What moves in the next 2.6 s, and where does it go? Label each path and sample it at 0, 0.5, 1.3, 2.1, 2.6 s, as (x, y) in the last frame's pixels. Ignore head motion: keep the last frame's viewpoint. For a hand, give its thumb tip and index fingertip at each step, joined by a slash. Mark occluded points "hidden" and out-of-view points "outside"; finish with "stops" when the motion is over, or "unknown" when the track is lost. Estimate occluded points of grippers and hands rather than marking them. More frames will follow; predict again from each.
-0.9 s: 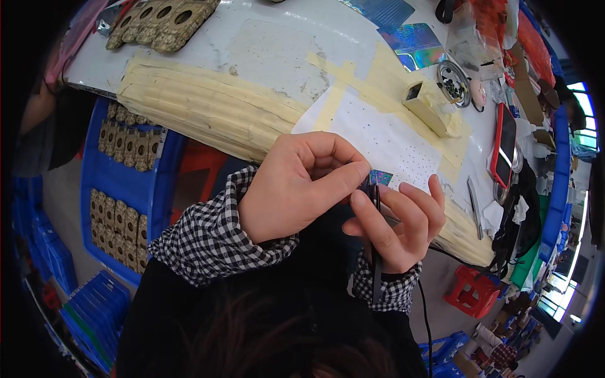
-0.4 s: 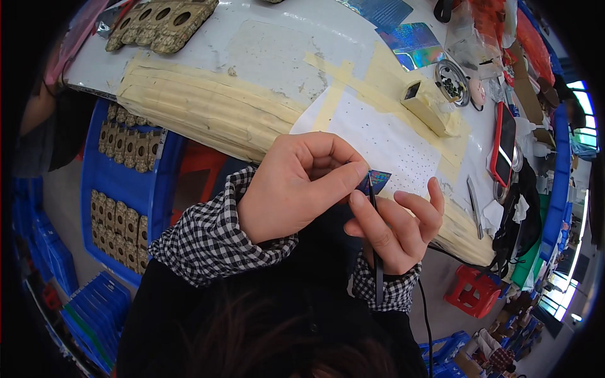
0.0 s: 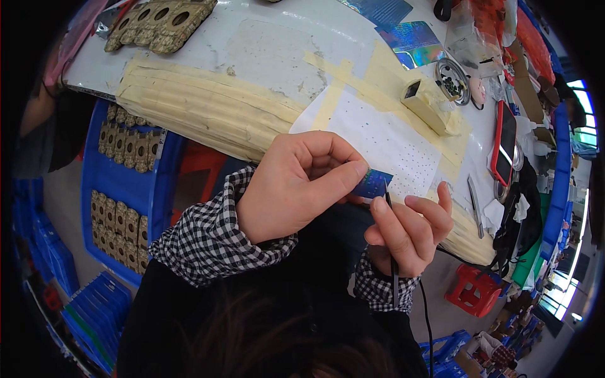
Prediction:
black tweezers: (394, 251) (404, 236) (433, 233) (400, 250) (397, 247)
left hand: (364, 166)/(366, 173) (354, 160)/(356, 165) (355, 158)/(356, 165) unknown
right hand: (357, 229)/(367, 203) (382, 201)/(396, 180) (413, 195)/(422, 169) (358, 215)/(382, 191) (357, 212)/(381, 187)

